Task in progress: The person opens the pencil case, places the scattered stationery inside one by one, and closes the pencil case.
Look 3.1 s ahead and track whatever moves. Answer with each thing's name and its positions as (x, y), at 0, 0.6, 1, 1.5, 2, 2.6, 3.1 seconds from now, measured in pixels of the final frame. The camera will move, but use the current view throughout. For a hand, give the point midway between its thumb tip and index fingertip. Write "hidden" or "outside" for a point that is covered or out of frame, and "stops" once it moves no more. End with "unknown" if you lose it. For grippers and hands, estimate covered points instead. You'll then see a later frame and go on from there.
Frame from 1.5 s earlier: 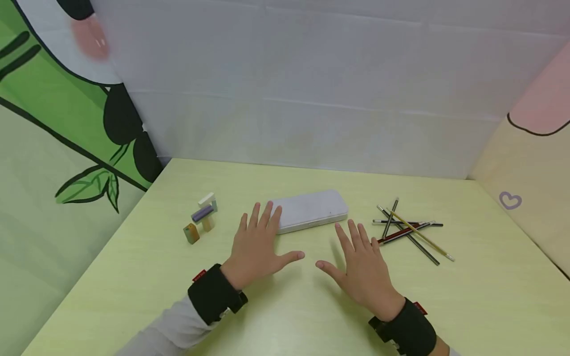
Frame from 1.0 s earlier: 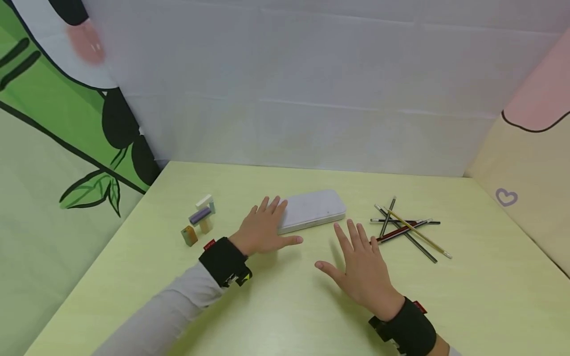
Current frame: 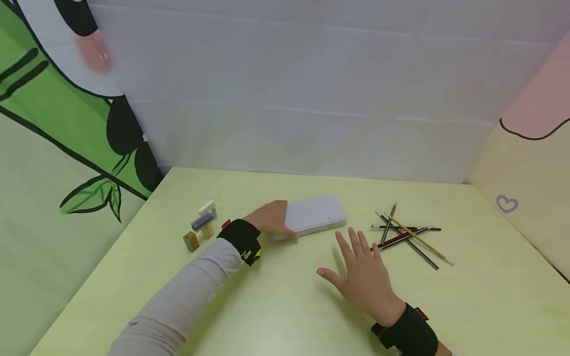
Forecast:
white pencil case: (307, 217) (308, 216) (315, 207) (316, 200) (319, 204) (323, 205) (329, 204)
left hand: (284, 222) (285, 222) (290, 217) (293, 214) (294, 216) (299, 219) (304, 220)

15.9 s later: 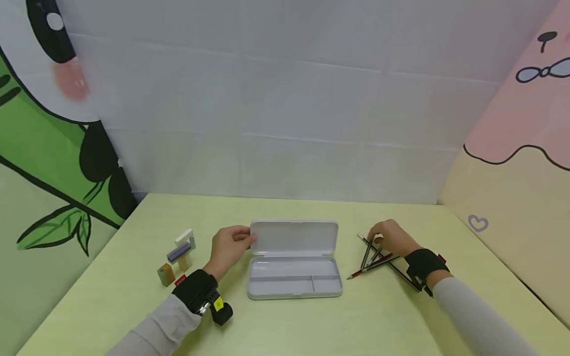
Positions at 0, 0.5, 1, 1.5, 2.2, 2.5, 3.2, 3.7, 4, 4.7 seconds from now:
dark green pencil: (368, 248) (368, 244) (355, 237) (324, 243) (298, 252) (289, 266) (292, 276) stops
right hand: (362, 241) (360, 240) (345, 238) (326, 244) (300, 254) (289, 267) (290, 274) (294, 270) (314, 260) (365, 247)

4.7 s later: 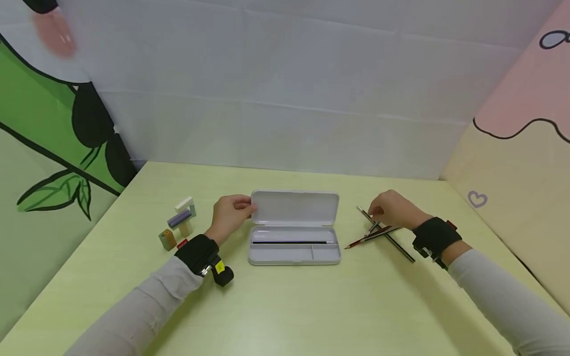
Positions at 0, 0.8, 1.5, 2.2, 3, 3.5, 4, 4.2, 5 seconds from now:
dark blue pencil with eraser tip: (375, 225) (380, 221) (368, 217) (331, 222) (295, 228) (288, 235) (289, 244) stops
right hand: (361, 217) (369, 221) (358, 218) (325, 223) (289, 229) (280, 236) (282, 243) (282, 243) (301, 238)

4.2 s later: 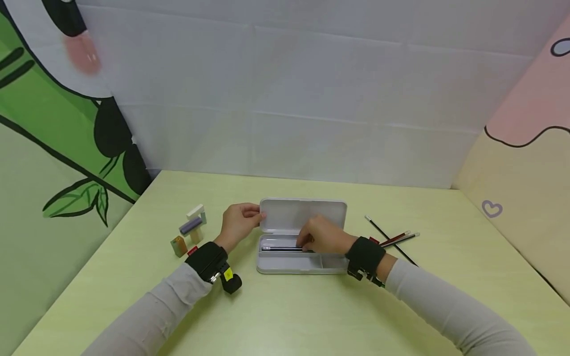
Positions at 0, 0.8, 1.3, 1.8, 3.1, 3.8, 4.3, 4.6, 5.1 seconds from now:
dark blue pencil with eraser tip: (399, 241) (399, 241) (399, 241) (399, 241) (380, 254) (375, 250) (365, 245) (358, 241) (362, 206)
red pencil: (391, 240) (391, 240) (391, 240) (391, 240) (373, 249) stops
right hand: (292, 248) (311, 242) (341, 233) (368, 236) (380, 247) (379, 245) (372, 239) (364, 233) (348, 218)

